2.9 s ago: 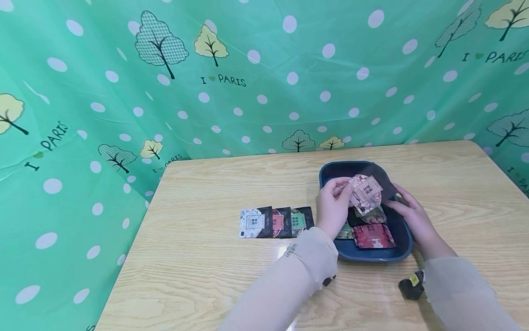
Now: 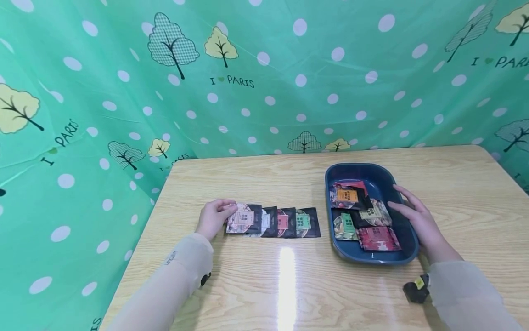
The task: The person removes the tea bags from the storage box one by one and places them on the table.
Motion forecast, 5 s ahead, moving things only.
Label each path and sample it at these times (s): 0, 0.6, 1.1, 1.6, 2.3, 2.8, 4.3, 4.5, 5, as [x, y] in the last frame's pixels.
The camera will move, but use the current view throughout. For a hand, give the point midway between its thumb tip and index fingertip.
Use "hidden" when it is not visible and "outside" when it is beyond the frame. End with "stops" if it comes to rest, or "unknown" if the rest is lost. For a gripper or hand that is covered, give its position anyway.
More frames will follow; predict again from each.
left hand: [232, 205] [232, 208] [231, 208] [231, 209] [236, 195] [245, 180] [333, 194] [343, 200] [367, 221]

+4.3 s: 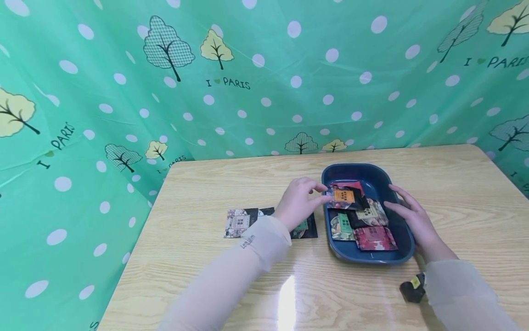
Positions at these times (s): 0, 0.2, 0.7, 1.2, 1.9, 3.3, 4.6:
crimson and black tea bag: [375, 238] [375, 238] [375, 238] [375, 238] [380, 238] [372, 213] [375, 217]
left hand: [329, 194] [339, 200] [363, 220] [375, 236] [371, 245] [361, 213] [363, 219]

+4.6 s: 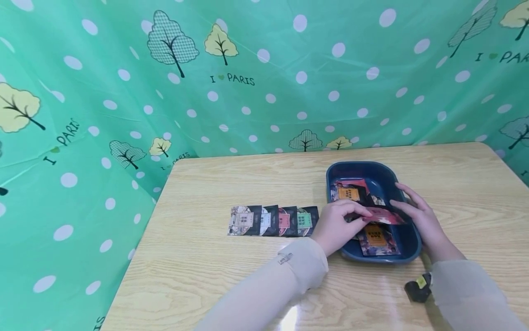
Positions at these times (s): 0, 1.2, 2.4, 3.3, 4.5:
crimson and black tea bag: [381, 216] [339, 198] [283, 198] [254, 195] [227, 214]
left hand: [369, 218] [327, 206] [267, 201] [242, 196] [211, 206]

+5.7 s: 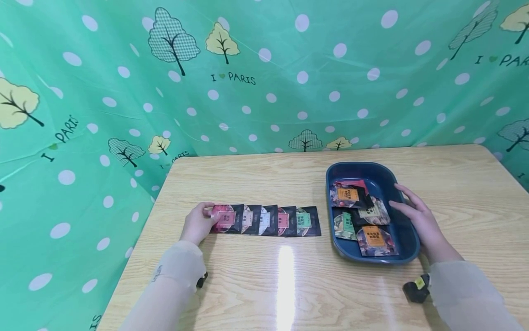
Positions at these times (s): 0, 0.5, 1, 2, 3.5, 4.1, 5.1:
left hand: [211, 212] [210, 212] [209, 206] [246, 169] [351, 199] [352, 204] [350, 206]

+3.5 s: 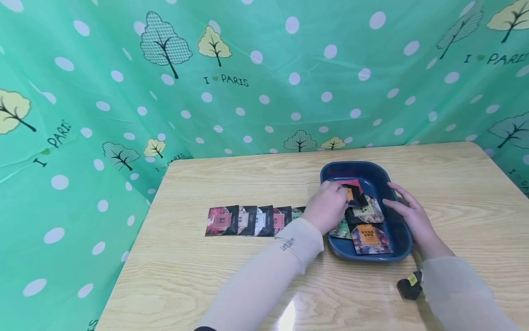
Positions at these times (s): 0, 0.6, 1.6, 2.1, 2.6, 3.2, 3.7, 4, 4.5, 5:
orange and black tea bag: [351, 195] [350, 195] [350, 192] [358, 195] [360, 198] [361, 197] [353, 180] [343, 180] [327, 195] [311, 214]
left hand: [345, 198] [346, 203] [344, 206] [353, 199] [354, 200] [356, 198] [348, 184] [338, 185] [325, 206] [309, 227]

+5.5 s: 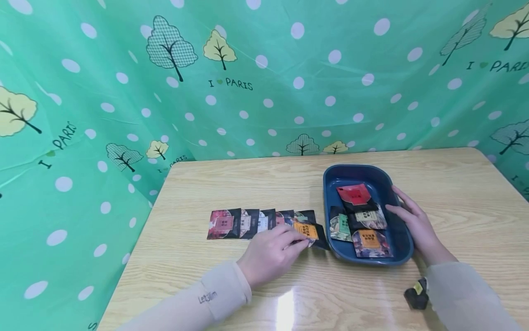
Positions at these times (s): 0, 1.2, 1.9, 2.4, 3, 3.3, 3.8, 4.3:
orange and black tea bag: [308, 233] [307, 260] [307, 260] [311, 259] [321, 274] stops
left hand: [306, 245] [304, 279] [305, 280] [308, 277] [329, 262] [340, 250] [361, 235] [370, 229]

